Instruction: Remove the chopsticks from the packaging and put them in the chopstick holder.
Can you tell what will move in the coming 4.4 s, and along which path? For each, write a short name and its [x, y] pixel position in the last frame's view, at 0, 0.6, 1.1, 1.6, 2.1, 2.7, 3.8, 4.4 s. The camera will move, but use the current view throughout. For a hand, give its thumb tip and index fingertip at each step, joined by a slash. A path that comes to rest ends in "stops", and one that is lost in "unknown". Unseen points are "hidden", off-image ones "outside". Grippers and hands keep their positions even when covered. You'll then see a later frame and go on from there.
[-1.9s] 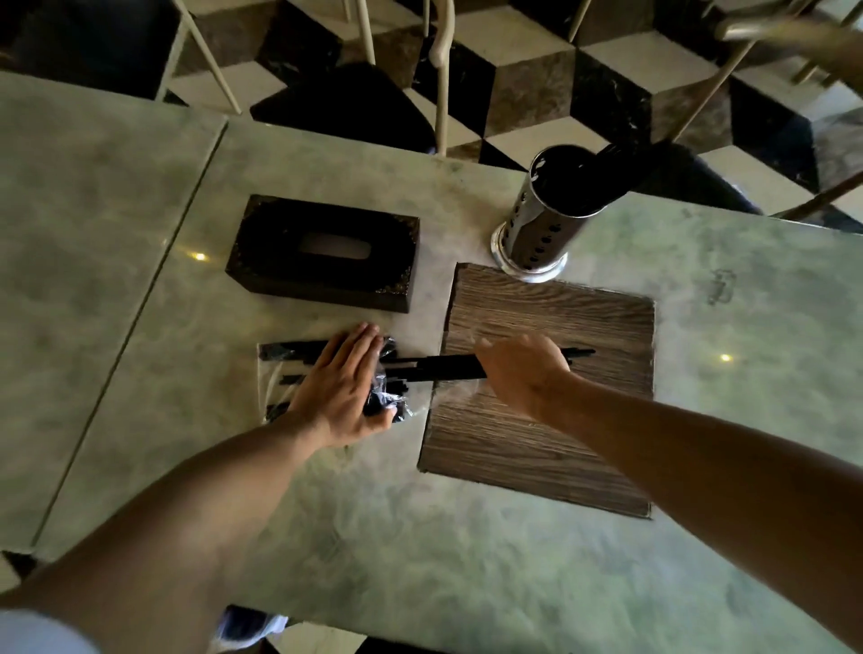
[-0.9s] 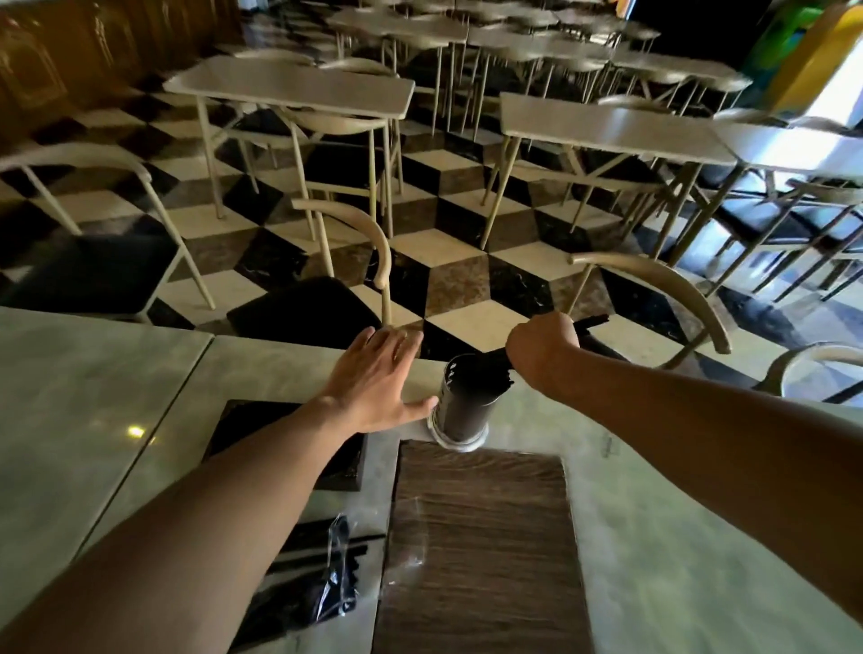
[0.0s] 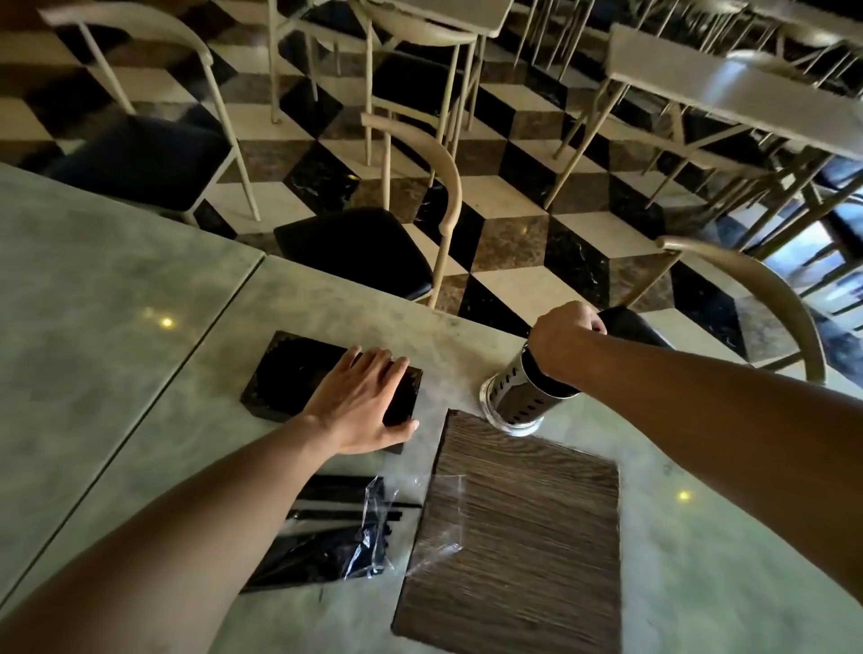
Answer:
left hand: [413, 420]/[395, 358] [405, 495]/[397, 414] [340, 596]/[330, 485] [350, 591]/[338, 487] [368, 578]/[350, 480] [365, 563]/[352, 476] [362, 556]/[353, 477] [363, 552]/[352, 479]
right hand: [573, 356]/[575, 350] [467, 419]/[453, 405] [384, 550]/[386, 490] [362, 565]/[367, 512] [350, 552]/[362, 496] [354, 526]/[359, 488] [366, 530]/[373, 507] [360, 538]/[363, 493]

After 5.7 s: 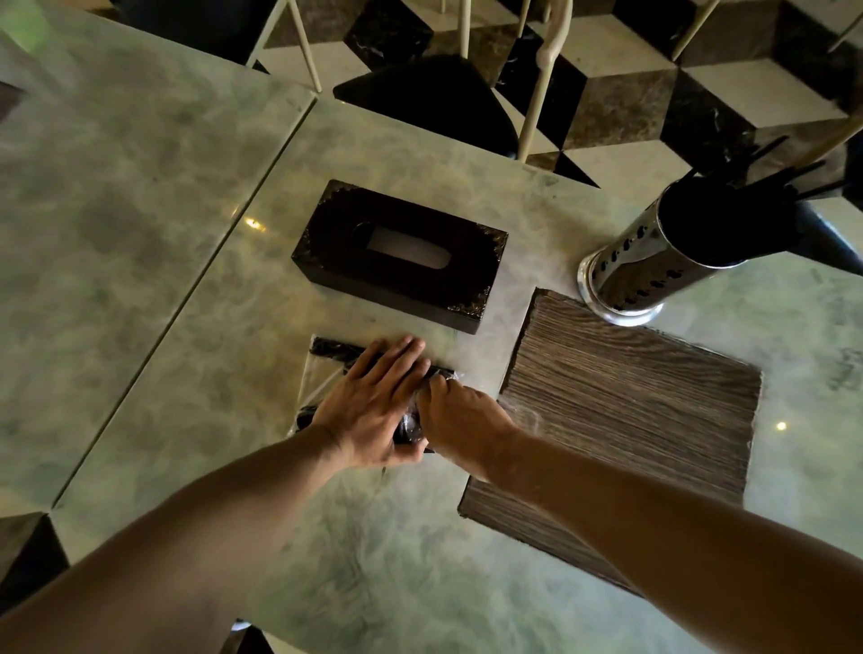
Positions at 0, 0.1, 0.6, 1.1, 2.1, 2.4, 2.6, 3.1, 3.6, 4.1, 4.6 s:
bunch of black chopsticks: hidden hidden [427, 412] [442, 411] [580, 405] [665, 362] [808, 283] outside [822, 127] hidden hidden
left hand: [419, 435]/[418, 363] [420, 434]/[418, 362] [425, 433]/[416, 356] [425, 432]/[418, 358] [423, 439]/[416, 364] [432, 445]/[408, 370] [458, 419]/[439, 355] [597, 286]/[561, 221] [488, 295]/[476, 261] [486, 310]/[478, 279] [458, 318]/[453, 299]
right hand: [435, 408]/[426, 381] [434, 409]/[425, 379] [449, 414]/[446, 390] [469, 421]/[461, 395] [546, 399]/[537, 388] [633, 350]/[623, 334] [761, 265]/[745, 250] [820, 205]/[826, 195] [707, 183]/[707, 175] [741, 182]/[728, 184] [729, 188]/[715, 189]

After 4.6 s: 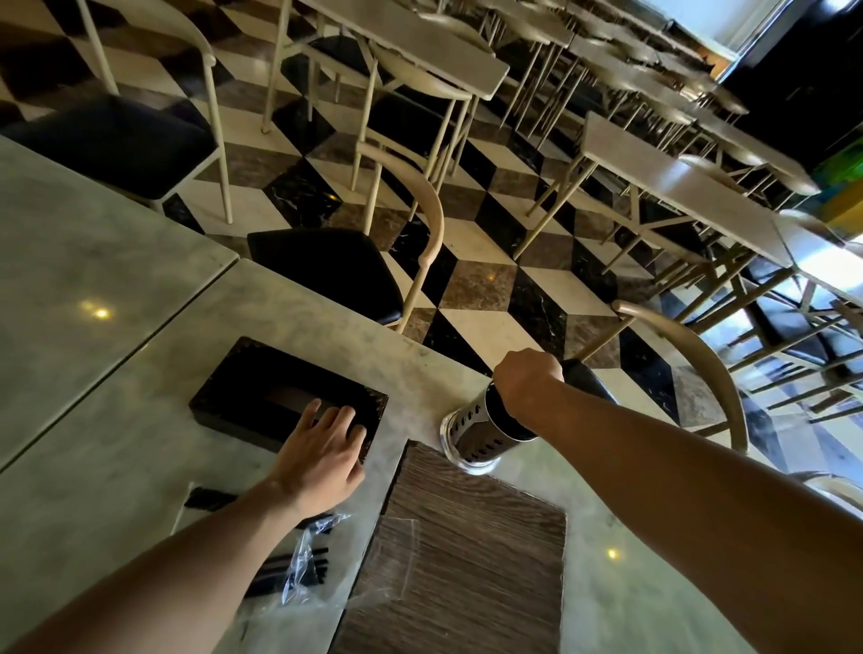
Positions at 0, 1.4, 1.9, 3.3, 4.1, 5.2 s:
bunch of black chopsticks: [272, 573] [272, 573] [272, 573] [276, 568] [321, 565] [487, 468]
clear plastic packaging bag: [290, 556] [290, 556] [290, 556] [256, 574] [249, 555] [249, 555]
left hand: [341, 469]/[339, 452] [273, 617]/[274, 500] [277, 608]/[270, 508] [278, 575]/[282, 527] [278, 591]/[279, 513] [460, 459]/[442, 452]
right hand: [524, 391]/[518, 388] [365, 511]/[373, 523] [315, 580]/[314, 535] [285, 566]/[298, 559] [336, 565]/[341, 564] [523, 480]/[535, 484]

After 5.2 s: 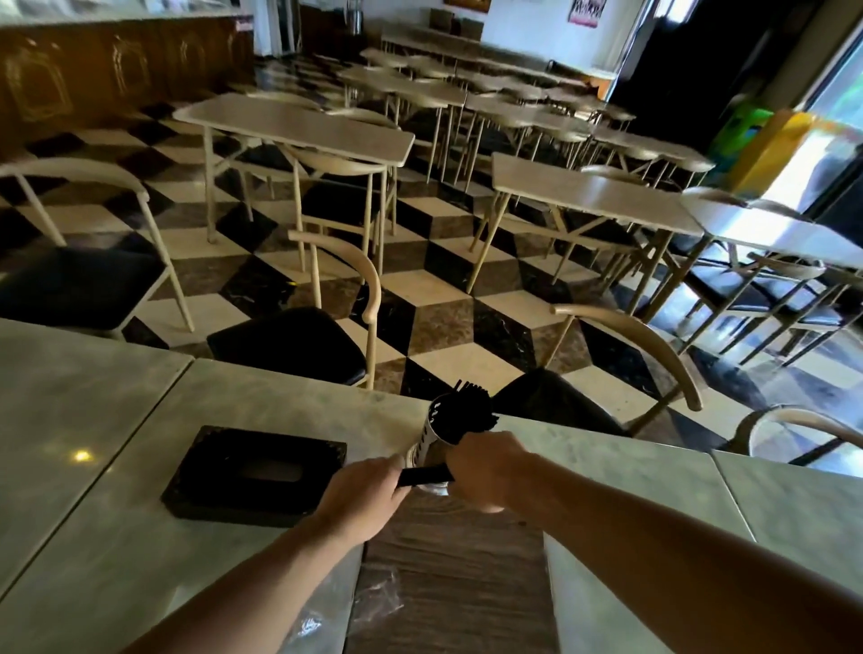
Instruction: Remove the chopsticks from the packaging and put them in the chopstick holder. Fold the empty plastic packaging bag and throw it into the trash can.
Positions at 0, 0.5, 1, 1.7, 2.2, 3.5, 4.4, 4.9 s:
bunch of black chopsticks: [434, 475] [437, 450] [466, 394] hidden hidden hidden hidden hidden
clear plastic packaging bag: [310, 614] [310, 614] [310, 614] [310, 614] [310, 614] [310, 614] [249, 638] [258, 648]
left hand: [410, 474]/[395, 473] [415, 461]/[403, 468] [383, 581]/[386, 543] [355, 596]/[358, 550] [355, 607]/[358, 548] [353, 605]/[357, 549] [227, 596]/[216, 569] [222, 588]/[216, 626]
right hand: [458, 473]/[469, 473] [453, 454]/[470, 452] [502, 410]/[498, 401] [434, 409]/[440, 410] [451, 414]/[451, 415] [432, 407]/[438, 397] outside/[272, 610] [316, 644]/outside

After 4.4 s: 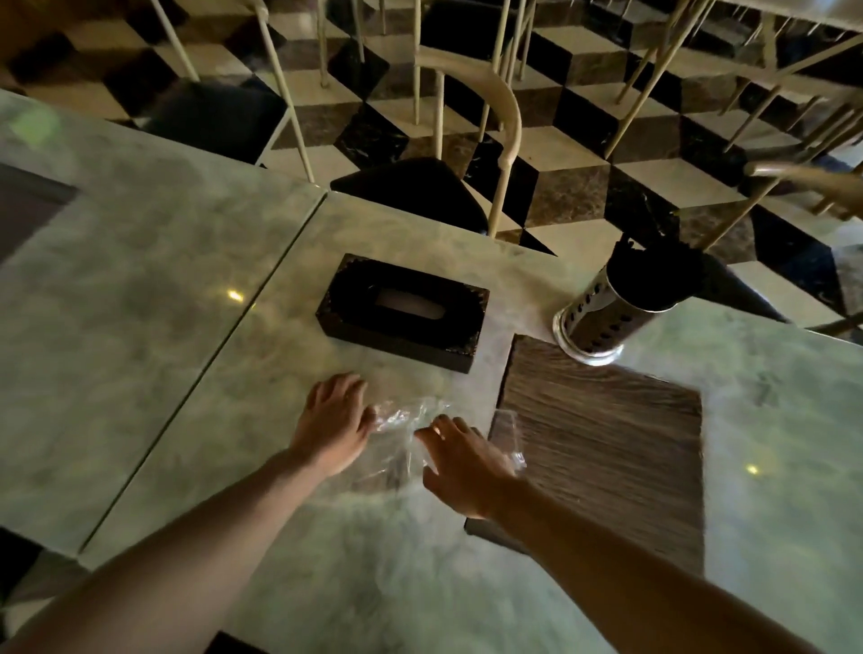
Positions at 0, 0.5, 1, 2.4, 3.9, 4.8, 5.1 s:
clear plastic packaging bag: [398, 445] [408, 455] [538, 405] outside outside outside outside
left hand: [375, 408]/[363, 385] [377, 399]/[367, 429] [485, 387]/[457, 400] [774, 405]/[837, 407] [856, 467]/[781, 437] outside/[778, 482] outside/[780, 444]
right hand: [424, 465]/[417, 427] [459, 464]/[449, 470] [612, 374]/[602, 372] outside outside outside outside

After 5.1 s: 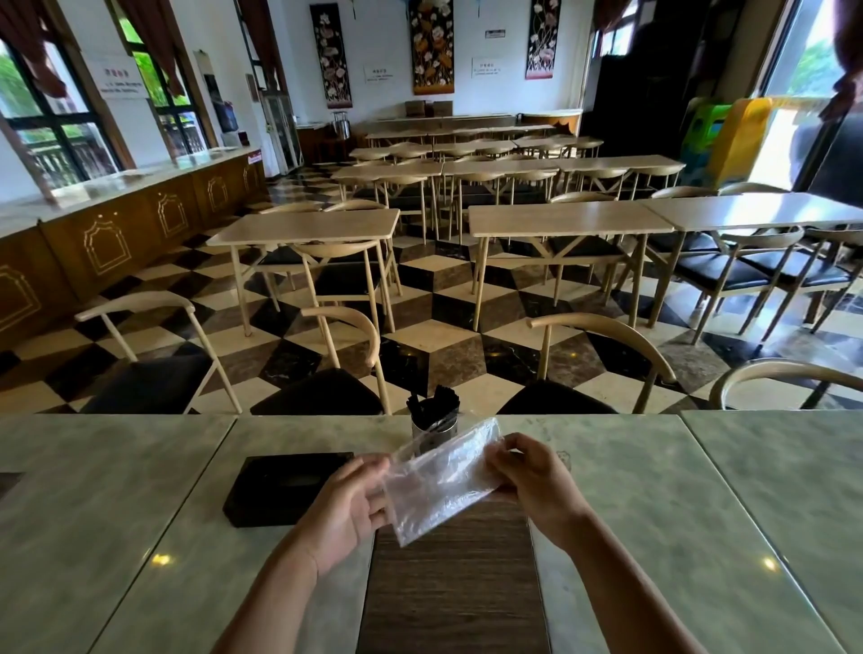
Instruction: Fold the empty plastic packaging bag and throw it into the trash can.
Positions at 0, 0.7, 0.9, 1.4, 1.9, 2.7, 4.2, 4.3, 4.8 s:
clear plastic packaging bag: [442, 480] [419, 505] [424, 502] [435, 513] [448, 544] [435, 519] [386, 503] [381, 505] outside
left hand: [397, 465]/[403, 466] [443, 503]/[425, 496] [430, 503]/[422, 492] [408, 510]/[434, 493] [453, 550]/[439, 517] [434, 503]/[431, 515] [402, 510]/[380, 474] [382, 510]/[365, 481] outside
right hand: [488, 451]/[484, 460] [432, 505]/[434, 515] [440, 497]/[434, 497] [458, 481]/[438, 486] [444, 520]/[439, 470] [438, 520]/[444, 513] [403, 502]/[407, 473] [396, 508]/[397, 484] outside/[260, 634]

